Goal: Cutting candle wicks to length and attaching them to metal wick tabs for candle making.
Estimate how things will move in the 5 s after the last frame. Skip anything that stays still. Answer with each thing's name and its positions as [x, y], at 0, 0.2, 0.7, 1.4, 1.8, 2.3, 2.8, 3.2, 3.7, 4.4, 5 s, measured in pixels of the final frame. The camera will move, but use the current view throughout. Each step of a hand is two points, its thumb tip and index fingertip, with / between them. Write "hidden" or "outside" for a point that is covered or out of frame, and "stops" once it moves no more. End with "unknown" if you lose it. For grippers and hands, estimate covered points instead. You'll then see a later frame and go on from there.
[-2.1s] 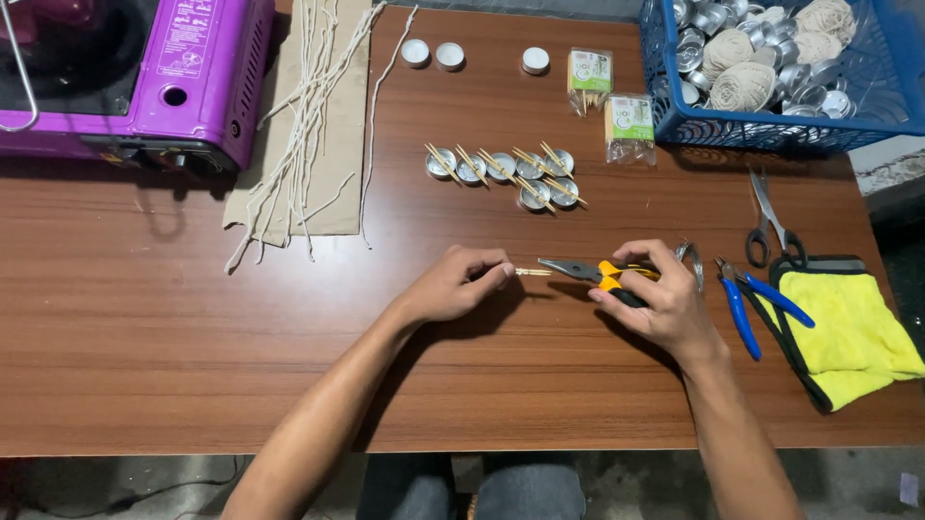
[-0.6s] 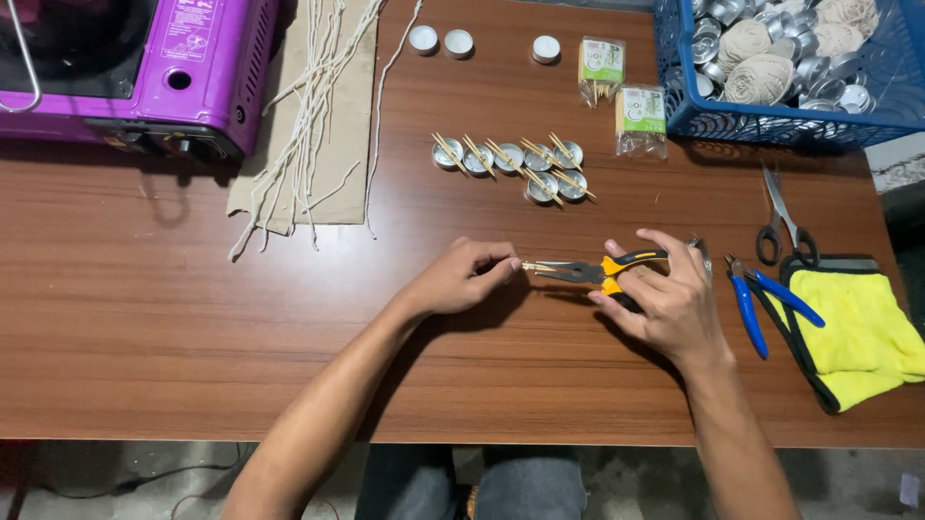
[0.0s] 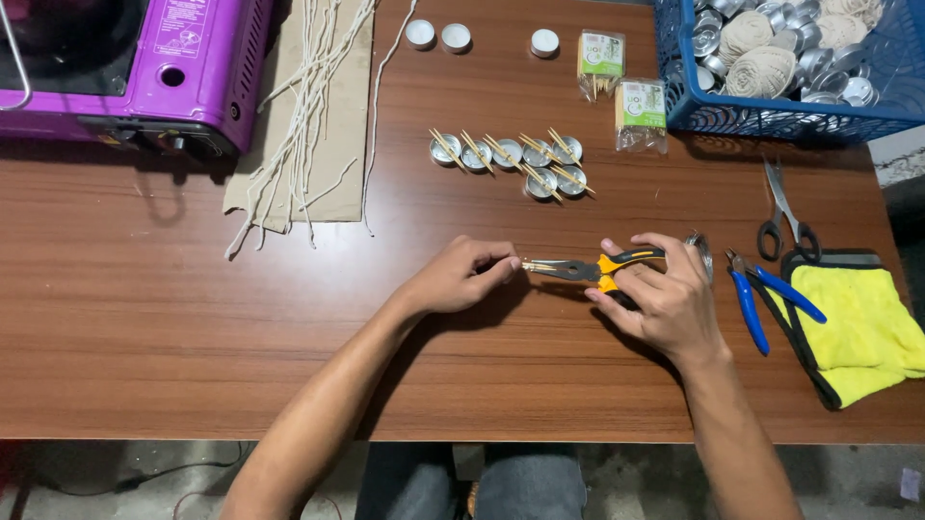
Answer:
yellow and black needle-nose pliers: [601, 272] [601, 273] [602, 272] [601, 275] [601, 275] [601, 276] [602, 277] [603, 278] [599, 272] [611, 260] [666, 232]
right hand: [596, 286]/[623, 290] [597, 287]/[624, 290] [599, 286]/[624, 291] [594, 288]/[618, 263] [590, 289]/[611, 258] [591, 288]/[614, 263] [590, 289]/[616, 263] [589, 288]/[614, 263] [596, 284]/[624, 259] [608, 270]/[650, 286] [673, 264]/[652, 231]

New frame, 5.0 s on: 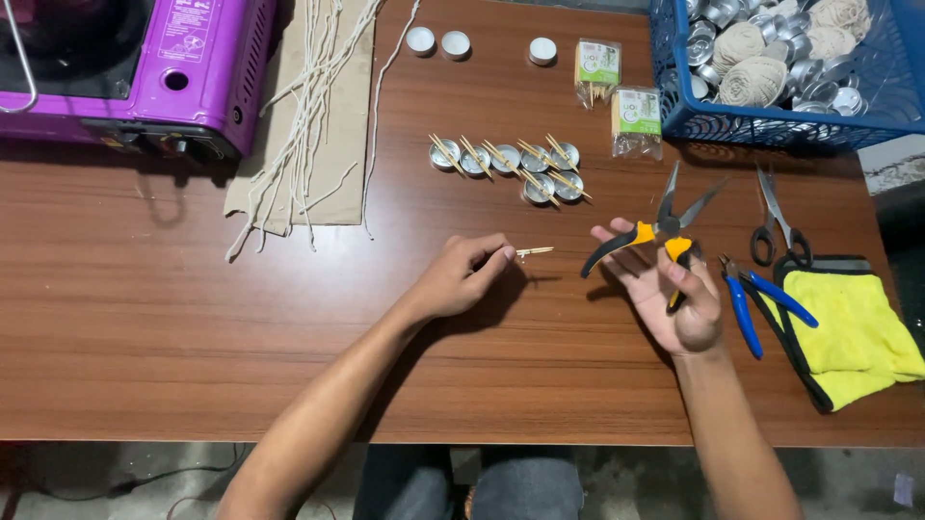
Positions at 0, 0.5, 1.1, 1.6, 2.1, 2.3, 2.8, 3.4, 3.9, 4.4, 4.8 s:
yellow and black needle-nose pliers: [662, 235] [591, 253] [573, 269] [565, 270] [562, 271] [561, 271] [563, 276] [563, 278] [561, 276] [568, 274] [570, 277]
toothpick pair with wick and tab: [526, 251] [514, 228] [513, 220] [519, 225] [520, 229] [521, 229] [525, 234] stops
left hand: [510, 249]/[502, 273] [496, 232]/[496, 255] [493, 224]/[497, 253] [504, 231]/[507, 260] [506, 233]/[510, 259] [508, 233]/[511, 259] [511, 237]/[512, 262] stops
right hand: [668, 267]/[649, 234] [595, 273]/[577, 277] [591, 273]/[576, 302] [581, 277]/[568, 304] [579, 274]/[569, 304] [578, 276]/[567, 305] [573, 278]/[562, 312] [577, 279]/[563, 313] [576, 278]/[552, 298] [584, 279]/[576, 313] [585, 278]/[583, 317]

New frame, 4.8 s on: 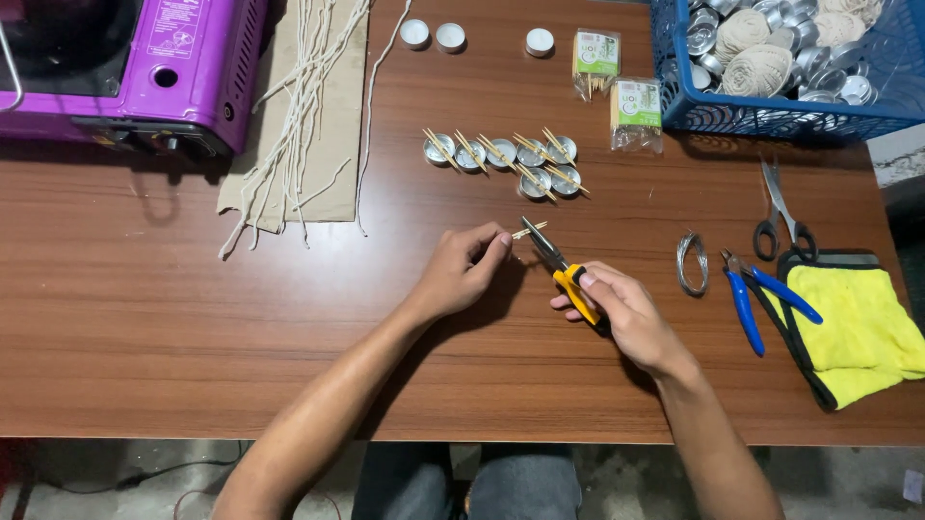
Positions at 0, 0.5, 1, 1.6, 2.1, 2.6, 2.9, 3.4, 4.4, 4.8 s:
yellow and black needle-nose pliers: [567, 273] [563, 274] [562, 274] [567, 267] [564, 271] [599, 244] [608, 237] [660, 207] [680, 191] [685, 190]
toothpick pair with wick and tab: [523, 231] [524, 234] [525, 234] [519, 232] [524, 233] [518, 246] [526, 264] [529, 256] stops
left hand: [507, 236]/[510, 259] [512, 240]/[509, 264] [512, 235]/[507, 265] [507, 235]/[503, 265] [508, 236]/[502, 265] [503, 241]/[491, 270] [512, 259]/[501, 283] [513, 256]/[508, 279] stops
right hand: [582, 274]/[580, 314] [575, 275]/[555, 299] [577, 277]/[561, 306] [581, 267]/[578, 309] [574, 271]/[576, 313] [617, 256]/[600, 277] [617, 245]/[602, 273] [641, 225]/[658, 238] [659, 203]/[690, 209] [556, 256]/[555, 243]

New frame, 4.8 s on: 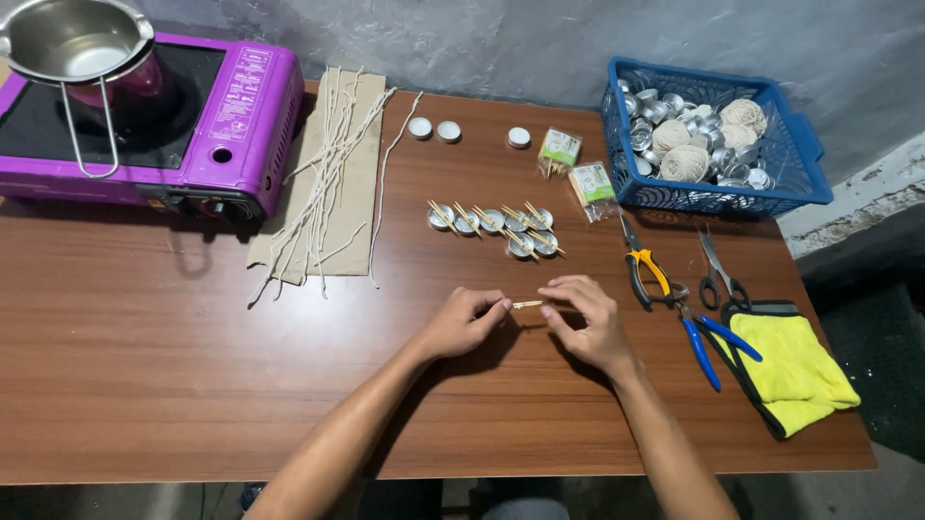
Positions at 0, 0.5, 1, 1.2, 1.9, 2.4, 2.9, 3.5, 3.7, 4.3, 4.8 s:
toothpick pair with wick and tab: [522, 305] [523, 301] [514, 292] [515, 291] [516, 294] [516, 292] [517, 293] [500, 275] [501, 274] [522, 293] [539, 286]
aluminum tealight cup: hidden hidden hidden hidden hidden hidden hidden [622, 216] [560, 286] [547, 286] [547, 286]
left hand: [506, 304]/[502, 324] [505, 298]/[501, 319] [497, 291]/[493, 314] [499, 291]/[495, 314] [500, 292]/[495, 315] [498, 291]/[495, 315] [500, 290]/[498, 314] [483, 276]/[486, 300] [481, 276]/[484, 300] [504, 291]/[499, 313] [503, 289]/[499, 311]
right hand: [543, 305]/[542, 294] [545, 304]/[542, 302] [636, 239]/[632, 238] [685, 171]/[684, 170] [655, 166]/[655, 166] [659, 155]/[657, 158] [653, 160]/[654, 162] [628, 231]/[629, 230] [570, 297]/[572, 291] [540, 301]/[535, 289] [560, 290]/[556, 287]

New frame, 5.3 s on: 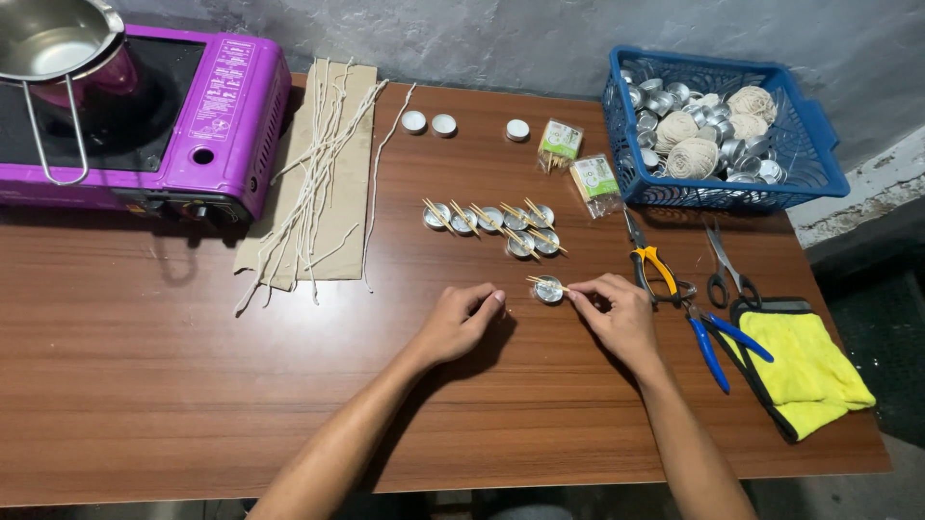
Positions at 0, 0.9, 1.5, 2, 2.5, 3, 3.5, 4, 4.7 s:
toothpick pair with wick and tab: [549, 285] [545, 286] [510, 271] [508, 272] [507, 269] [495, 253] [497, 252] stops
aluminum tealight cup: [548, 290] [544, 291] [507, 275] [508, 276] [508, 272] [497, 255] [498, 254] [497, 253] [495, 247]
left hand: [501, 294]/[499, 317] [495, 284]/[494, 309] [468, 265]/[482, 286] [495, 295]/[502, 285] [500, 295]/[501, 288] [488, 273]/[489, 269] [479, 267]/[483, 265] [490, 271]/[480, 271] [492, 266]/[481, 266]
right hand: [574, 292]/[570, 289] [547, 306]/[559, 288] [509, 291]/[525, 275] [580, 275]/[583, 272] [572, 279]/[574, 277] [561, 284]/[563, 281] [556, 287]/[559, 282] [553, 291]/[554, 286] [550, 293]/[553, 287]

